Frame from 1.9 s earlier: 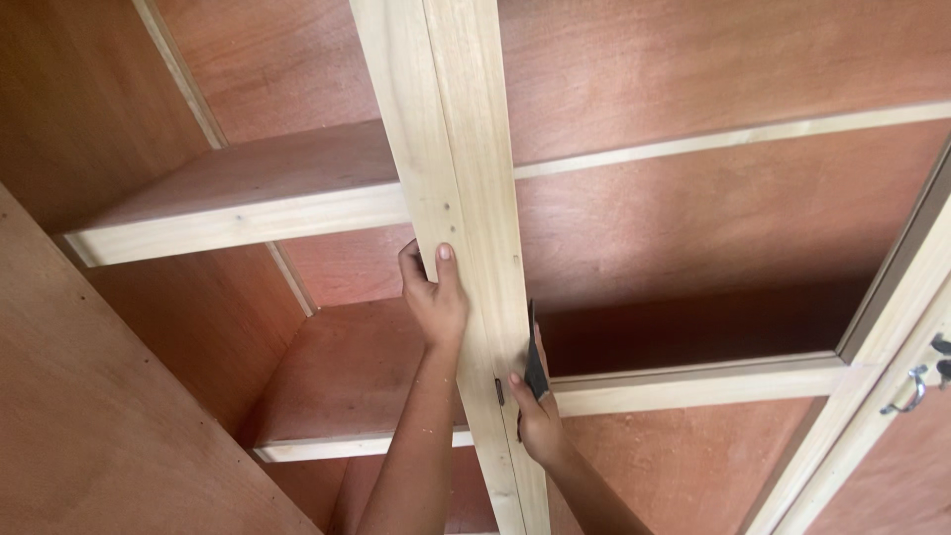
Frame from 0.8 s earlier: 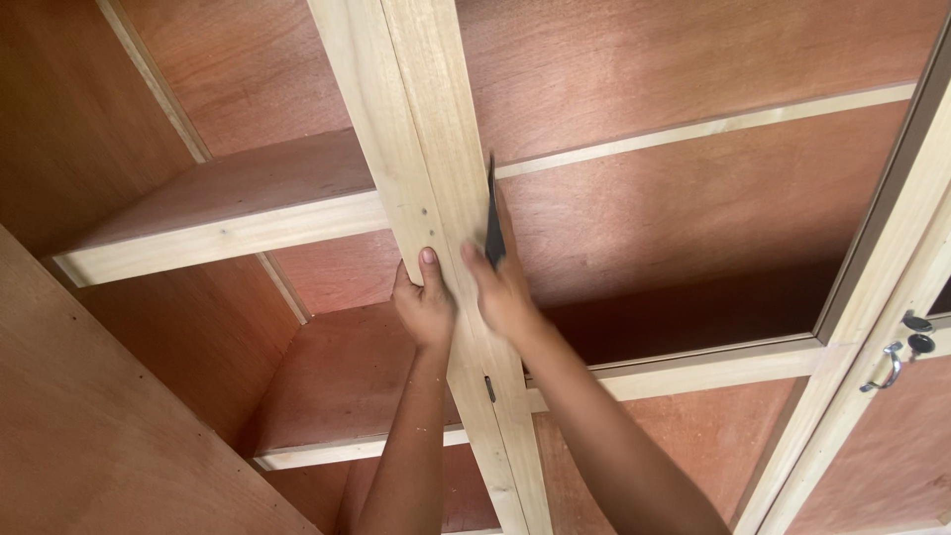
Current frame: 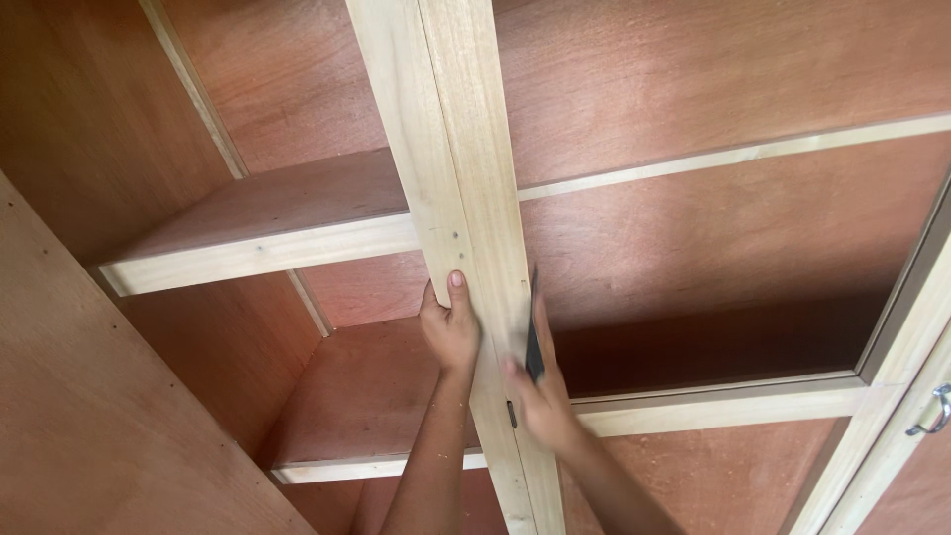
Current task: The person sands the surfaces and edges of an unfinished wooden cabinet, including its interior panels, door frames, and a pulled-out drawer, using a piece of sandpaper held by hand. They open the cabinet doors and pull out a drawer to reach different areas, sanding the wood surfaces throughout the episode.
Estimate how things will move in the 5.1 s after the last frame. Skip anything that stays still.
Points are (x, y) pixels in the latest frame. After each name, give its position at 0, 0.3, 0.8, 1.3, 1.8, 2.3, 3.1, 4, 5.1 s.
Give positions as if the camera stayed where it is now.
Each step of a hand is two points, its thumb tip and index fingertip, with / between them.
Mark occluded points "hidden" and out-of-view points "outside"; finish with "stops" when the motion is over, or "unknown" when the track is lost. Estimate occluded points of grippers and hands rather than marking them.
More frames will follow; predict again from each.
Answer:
dark sandpaper sheet: (533, 342) (529, 315) (532, 302) (535, 297) (526, 259) (542, 187) (540, 260) (549, 334) (533, 179)
left hand: (454, 272)/(454, 268) (452, 273)/(453, 269) (452, 275)/(455, 269) (457, 268)/(456, 262) (450, 263)/(463, 270) (437, 265)/(467, 273) (436, 267)/(466, 265) (442, 266)/(469, 251) (441, 271)/(470, 256)
right hand: (508, 350)/(539, 292) (506, 313)/(534, 257) (508, 313)/(531, 256) (510, 323)/(539, 273) (500, 283)/(545, 229) (490, 254)/(506, 196) (492, 306)/(495, 252) (508, 370)/(506, 324) (496, 264)/(503, 207)

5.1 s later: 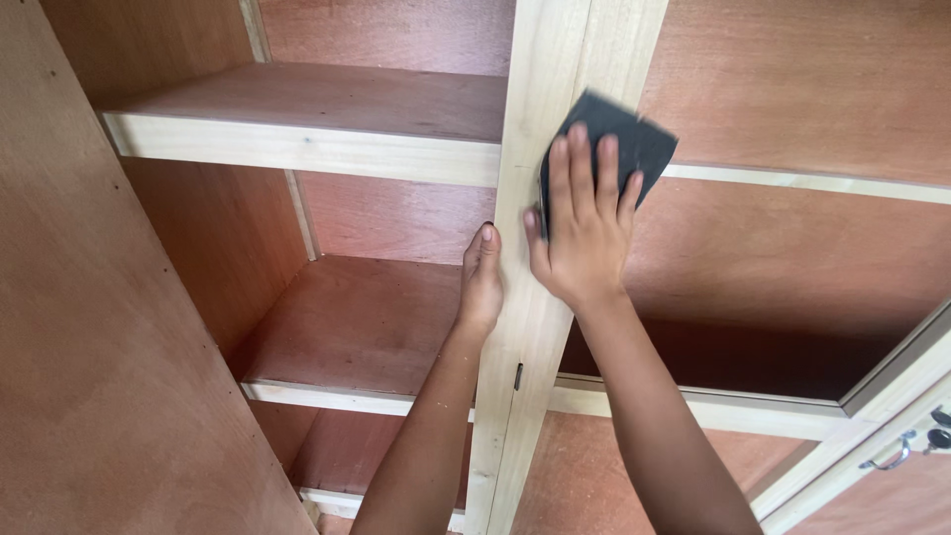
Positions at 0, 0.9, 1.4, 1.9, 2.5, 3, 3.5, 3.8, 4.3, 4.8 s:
dark sandpaper sheet: (605, 160) (561, 337) (467, 415) (422, 297) (467, 244) (470, 312) (465, 335) (480, 143) (490, 126) (462, 175)
left hand: (486, 230)/(511, 222) (488, 243)/(501, 237) (449, 379)/(455, 348) (423, 311)/(422, 265) (521, 278)/(507, 230) (536, 328)/(518, 277) (530, 350)/(513, 303) (545, 207)/(534, 152) (552, 197)/(546, 137) (528, 215)/(509, 157)
right hand: (540, 236)/(565, 181) (520, 388)/(523, 339) (499, 382)/(496, 386) (586, 261)/(582, 246) (568, 269)/(538, 275) (572, 274)/(541, 284) (584, 273)/(542, 259) (585, 274)/(544, 269) (582, 266)/(543, 272) (586, 226)/(548, 229)

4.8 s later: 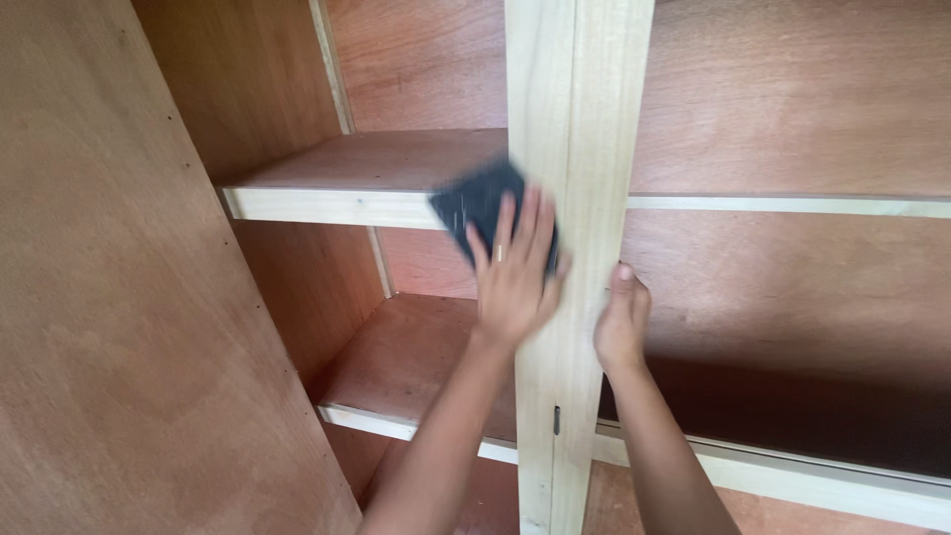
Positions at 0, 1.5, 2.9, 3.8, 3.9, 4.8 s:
dark sandpaper sheet: (496, 220) (522, 237) (556, 44) (528, 188) (535, 73) (543, 231)
left hand: (564, 256)/(542, 200) (598, 268)/(580, 203) (637, 100)/(643, 21) (603, 216)/(599, 149) (612, 124)/(609, 45) (606, 270)/(609, 202)
right hand: (629, 266)/(594, 269) (646, 228)/(609, 244) (662, 191)/(610, 184) (653, 205)/(607, 195) (654, 206)/(606, 194) (668, 211)/(609, 204)

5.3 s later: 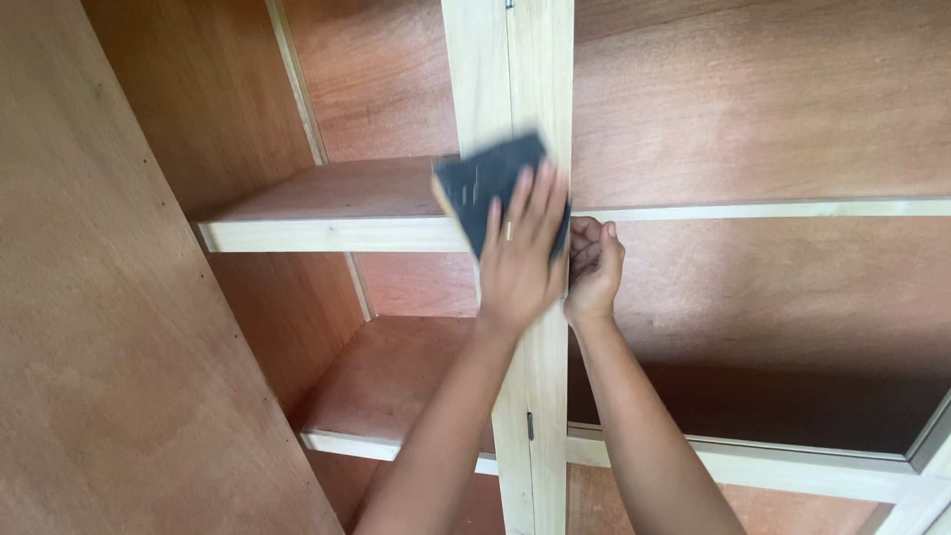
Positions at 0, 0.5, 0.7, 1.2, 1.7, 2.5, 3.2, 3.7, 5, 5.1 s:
dark sandpaper sheet: (501, 196) (512, 148) (496, 312) (500, 166) (525, 233) (480, 319) (492, 296) (492, 359) (451, 461) (448, 461)
left hand: (558, 237)/(560, 172) (564, 216)/(568, 145) (542, 358)/(548, 288) (571, 218)/(555, 163) (572, 280)/(586, 210) (545, 339)/(511, 294) (494, 302)/(488, 271) (495, 368)/(490, 341) outside outside
right hand: (615, 225)/(563, 224) (615, 219)/(566, 218) (623, 225)/(564, 222) (668, 268)/(615, 264) (655, 289)/(611, 291) (598, 295)/(582, 281) (568, 316)/(571, 307) (563, 312)/(564, 305) (468, 477)/(457, 431) (458, 479)/(450, 432)

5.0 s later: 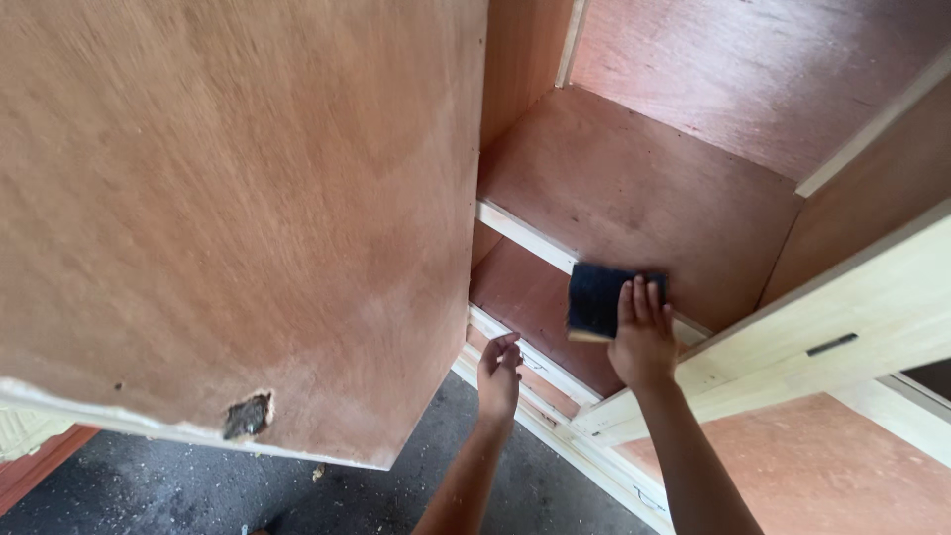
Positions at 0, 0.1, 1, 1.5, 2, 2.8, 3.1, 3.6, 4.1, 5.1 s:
dark sandpaper sheet: (612, 302) (605, 298) (594, 304) (530, 345) outside (620, 519) (615, 515) (613, 515) (606, 506) outside
wooden drawer with metal handle: (642, 490) (642, 490) (642, 490) (642, 490) (642, 490) (655, 519) (650, 520) (647, 519) (653, 522) outside
left hand: (509, 350)/(516, 340) (508, 353)/(515, 344) (480, 357)/(485, 347) (497, 405)/(501, 394) outside/(549, 530) outside/(599, 529) outside/(588, 534) (574, 533)/(574, 521) outside/(643, 515) outside/(617, 527)
right hand: (623, 325)/(636, 276) (607, 319)/(622, 271) (601, 324)/(601, 275) (536, 368)/(549, 320) outside outside/(638, 505) (629, 526)/(637, 509) (627, 529)/(633, 515) outside/(634, 506) outside

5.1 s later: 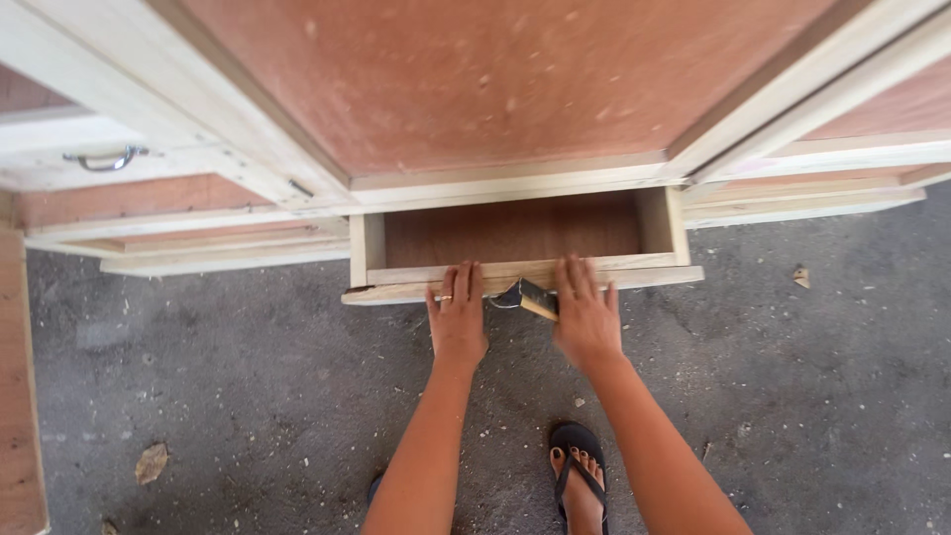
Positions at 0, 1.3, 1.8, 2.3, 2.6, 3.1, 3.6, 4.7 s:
dark sandpaper sheet: (535, 299) (518, 242) (574, 213) (542, 286) (497, 288) (573, 276) (592, 253) (591, 172)
wooden drawer with metal handle: (519, 245) (476, 241) (476, 241) (476, 241) (476, 241) (481, 234) (475, 237) (483, 266)
left hand: (472, 328)/(475, 255) (494, 314)/(466, 258) (537, 375)/(500, 354) (563, 328)/(520, 323) (496, 312)/(455, 327) (490, 318)/(494, 277) (476, 284)/(457, 295) (527, 294)/(460, 346)
right hand: (567, 315)/(560, 257) (524, 249)/(517, 230) (589, 220)/(573, 204) (562, 299)/(515, 276) (501, 322)/(456, 283) (583, 309)/(539, 276) (609, 286)/(567, 254) (572, 213)/(558, 177)

